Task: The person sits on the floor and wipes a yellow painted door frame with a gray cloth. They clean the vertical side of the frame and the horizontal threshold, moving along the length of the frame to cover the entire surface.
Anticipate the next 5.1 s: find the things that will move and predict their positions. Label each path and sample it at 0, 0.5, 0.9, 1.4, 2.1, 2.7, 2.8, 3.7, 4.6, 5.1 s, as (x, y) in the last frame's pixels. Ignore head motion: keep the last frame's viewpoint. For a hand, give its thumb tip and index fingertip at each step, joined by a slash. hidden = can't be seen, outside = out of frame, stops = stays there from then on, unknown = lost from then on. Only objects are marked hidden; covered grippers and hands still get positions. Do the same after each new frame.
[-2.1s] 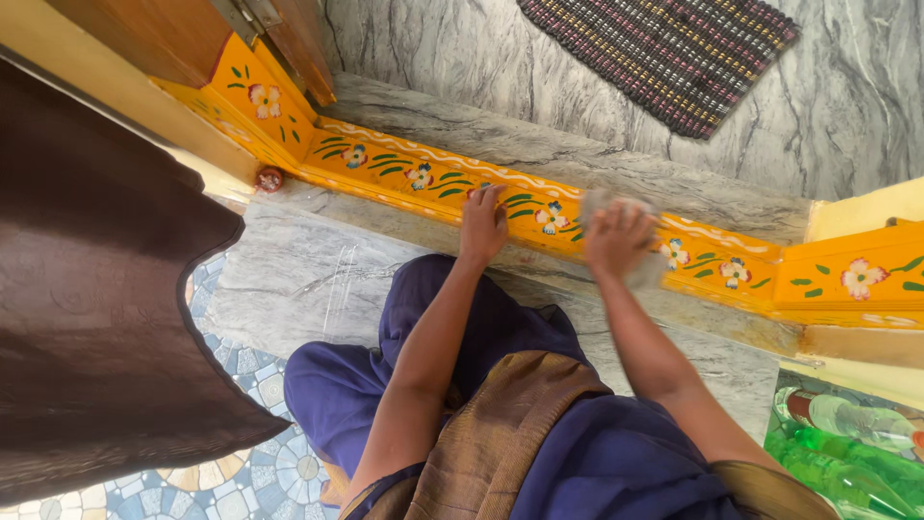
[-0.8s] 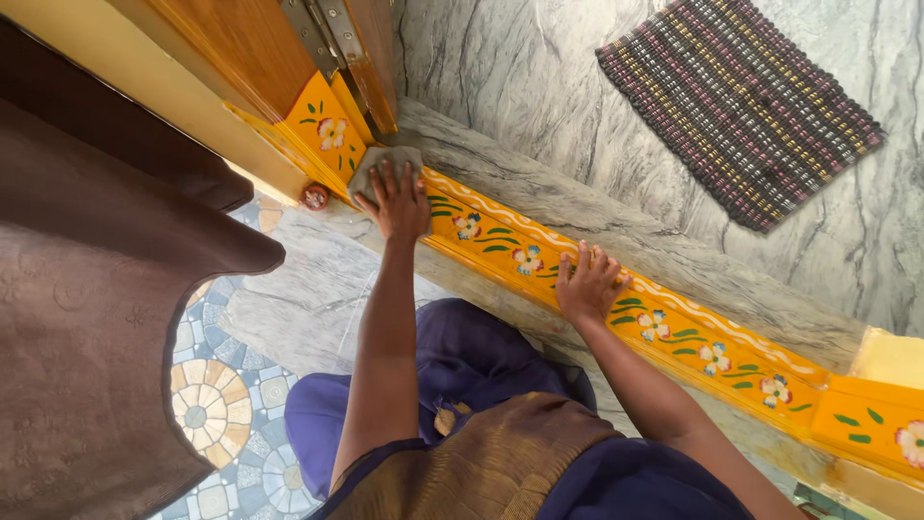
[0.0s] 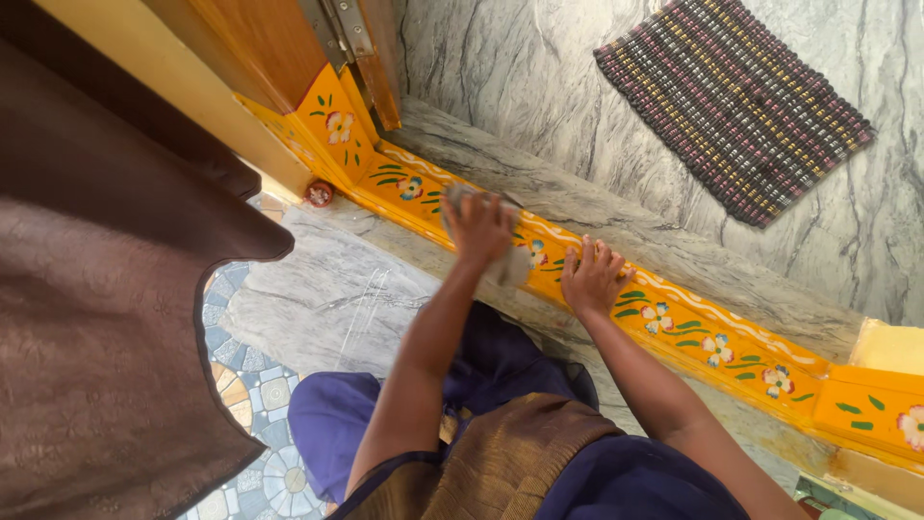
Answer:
gray cloth: (487, 228) (416, 189) (524, 242) (441, 204) (490, 230) (417, 193) (402, 180) (517, 236) (441, 195) (502, 215)
left hand: (506, 212)/(494, 195) (441, 175)/(428, 163) (562, 258)/(552, 232) (471, 196)/(460, 174) (521, 229)/(509, 204) (452, 193)/(444, 171) (435, 180)/(425, 158) (554, 253)/(555, 227) (476, 191)/(468, 173) (539, 229)/(540, 204)

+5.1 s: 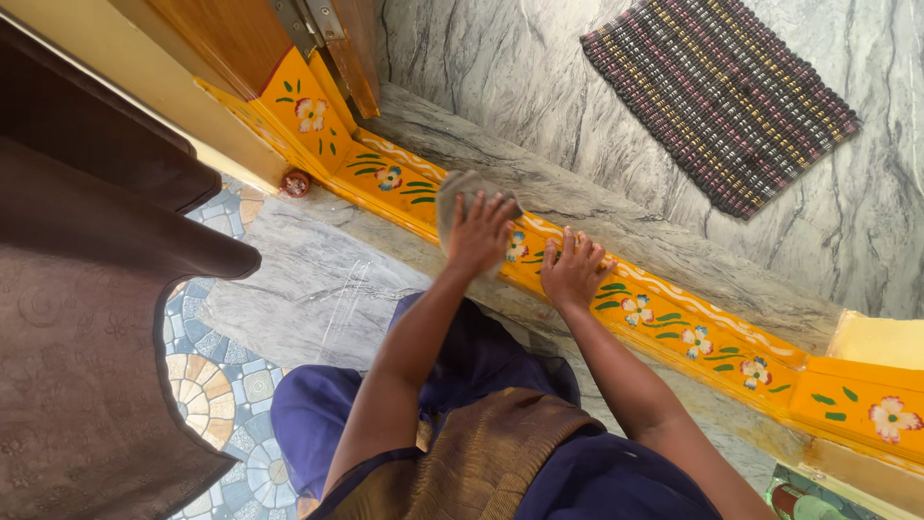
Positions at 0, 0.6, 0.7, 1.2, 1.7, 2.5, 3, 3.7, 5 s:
gray cloth: (472, 208) (366, 157) (371, 154) (508, 228) (402, 167) (479, 210) (412, 171) (497, 210) (727, 326)
left hand: (509, 222)/(510, 197) (399, 146)/(390, 136) (404, 147)/(395, 134) (538, 253)/(541, 226) (435, 182)/(432, 162) (517, 231)/(516, 207) (442, 182)/(445, 160) (538, 226)/(534, 199) (498, 234)/(498, 204)
right hand: (549, 245)/(569, 229) (549, 247)/(568, 230) (549, 245)/(569, 228) (549, 249)/(569, 233) (548, 245)/(567, 229) (550, 242)/(569, 227) (553, 244)/(571, 229) (559, 239)/(577, 225) (690, 307)/(722, 301)

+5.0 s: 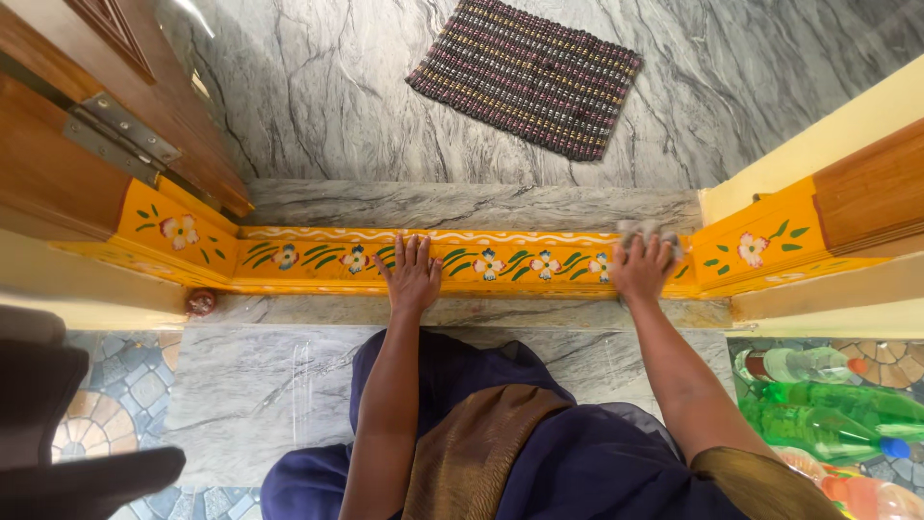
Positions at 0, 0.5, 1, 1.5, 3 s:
gray cloth: (647, 244) (452, 237) (646, 244) (587, 242) (535, 249)
right hand: (614, 243)/(634, 228) (425, 265)/(427, 232) (610, 236)/(618, 225) (558, 259)/(573, 235) (514, 293)/(533, 245)

